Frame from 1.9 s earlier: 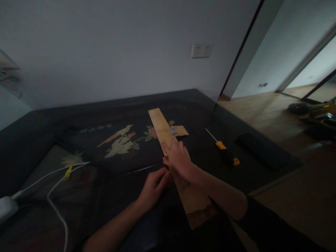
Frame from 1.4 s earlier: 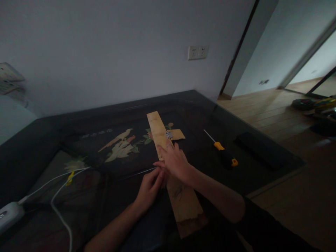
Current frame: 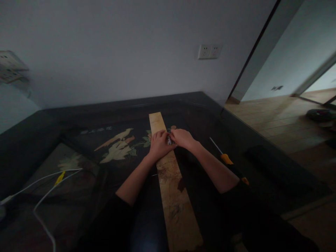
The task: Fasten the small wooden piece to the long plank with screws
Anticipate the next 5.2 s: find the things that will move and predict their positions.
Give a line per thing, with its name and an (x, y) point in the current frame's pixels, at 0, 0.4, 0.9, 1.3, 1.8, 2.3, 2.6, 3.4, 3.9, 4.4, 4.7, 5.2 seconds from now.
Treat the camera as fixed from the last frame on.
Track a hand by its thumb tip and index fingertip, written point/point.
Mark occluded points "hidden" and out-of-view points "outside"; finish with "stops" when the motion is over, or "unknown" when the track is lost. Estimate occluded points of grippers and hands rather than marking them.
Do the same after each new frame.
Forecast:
right hand: (170, 135)/(172, 135) (171, 136)/(170, 135) (169, 135)/(171, 134) (169, 134)/(172, 136) (174, 130)/(174, 131) (195, 138)/(194, 140) (193, 139)/(190, 139) (172, 140)/(173, 141) stops

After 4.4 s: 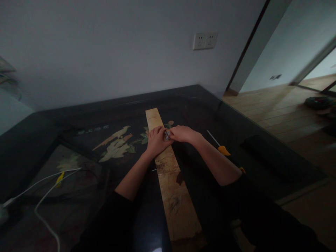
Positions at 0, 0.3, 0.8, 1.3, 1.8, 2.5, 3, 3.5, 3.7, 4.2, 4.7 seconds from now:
left hand: (172, 141)/(168, 130) (172, 140)/(168, 130) (172, 140)/(167, 130) (173, 141)/(167, 130) (173, 141)/(167, 130) (172, 140)/(167, 128) (164, 133)/(165, 131) (165, 133)/(166, 133) stops
right hand: (170, 136)/(171, 136) (170, 136)/(171, 136) (171, 135)/(171, 136) (190, 128)/(191, 130) (191, 131)/(192, 131) (176, 144)/(171, 131) (174, 142)/(169, 130) (168, 139)/(167, 133) stops

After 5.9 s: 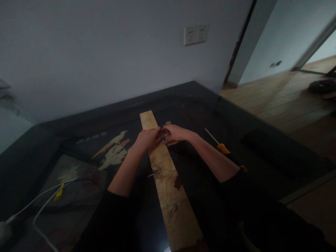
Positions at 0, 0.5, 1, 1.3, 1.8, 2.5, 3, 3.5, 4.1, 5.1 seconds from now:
left hand: (163, 137)/(160, 134) (162, 135)/(163, 132) (161, 136)/(160, 134) (160, 136)/(162, 132) (163, 134)/(162, 133) (163, 133)/(159, 136) (160, 137)/(160, 135) (162, 134)/(159, 135) (170, 130)/(170, 132) (159, 136)/(158, 136)
right hand: (164, 144)/(161, 133) (164, 144)/(162, 134) (164, 144)/(162, 133) (165, 144)/(162, 134) (165, 144)/(162, 134) (164, 144)/(162, 136) (165, 144)/(162, 136) (165, 144)/(162, 136) (177, 126)/(177, 120) (176, 124)/(175, 125)

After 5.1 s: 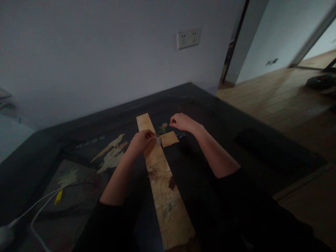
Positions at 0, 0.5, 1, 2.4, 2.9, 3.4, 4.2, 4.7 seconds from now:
left hand: (154, 137)/(154, 138) (151, 142)/(157, 140) (151, 147)/(155, 146) unknown
right hand: (170, 126)/(170, 126) (154, 140)/(159, 139) (155, 142)/(156, 142) (156, 138)/(153, 140) (178, 128)/(179, 127) (179, 132)/(180, 127) (161, 144)/(158, 136) (157, 143)/(151, 132)

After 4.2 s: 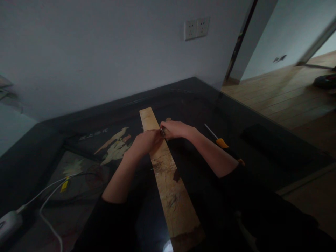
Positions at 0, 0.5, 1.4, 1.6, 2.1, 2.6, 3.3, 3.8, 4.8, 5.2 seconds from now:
long wooden plank: (162, 160) (162, 160) (162, 160) (163, 160) (160, 163) (139, 167) (124, 170) (119, 172) stops
small square wooden piece: (171, 137) hidden hidden (172, 134) (172, 134) (172, 134) (172, 134) (172, 134) (129, 146) (132, 145)
small metal bracket: (163, 134) (160, 133) (103, 154) (95, 162) (96, 164) (91, 165) (95, 165) (96, 164) (92, 166) (92, 166)
left hand: (161, 137)/(162, 134) (158, 129)/(157, 126) (105, 154)/(105, 151) (97, 163)/(97, 160) (95, 164)/(99, 161) (94, 167)/(99, 162) (98, 163)/(100, 160) (98, 163)/(100, 159) (134, 170)/(132, 162) (134, 167)/(130, 163)
right hand: (165, 138)/(162, 130) (162, 136)/(156, 125) (160, 138)/(158, 134) (161, 161)/(160, 146) (150, 176)/(147, 157) (124, 183)/(125, 159) (110, 185)/(110, 164) (137, 158)/(135, 140) (127, 149)/(131, 139) (131, 150)/(132, 140)

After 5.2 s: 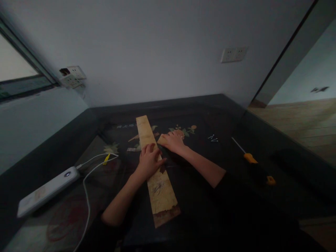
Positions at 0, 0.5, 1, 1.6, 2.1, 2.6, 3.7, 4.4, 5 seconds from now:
left hand: (164, 159)/(161, 155) (159, 154)/(157, 151) (159, 152)/(159, 146) (158, 151)/(160, 148) (157, 151)/(159, 148) (136, 142)/(138, 139) (132, 149)/(132, 143) (133, 149)/(133, 146) (128, 147)/(133, 145)
right hand: (162, 145)/(163, 137) (173, 141)/(172, 133) (217, 141)/(209, 138) (214, 139)/(209, 140) (201, 138)/(195, 139) (148, 142)/(145, 141) (133, 144)/(131, 143) (137, 136)/(136, 137) (141, 140)/(140, 137)

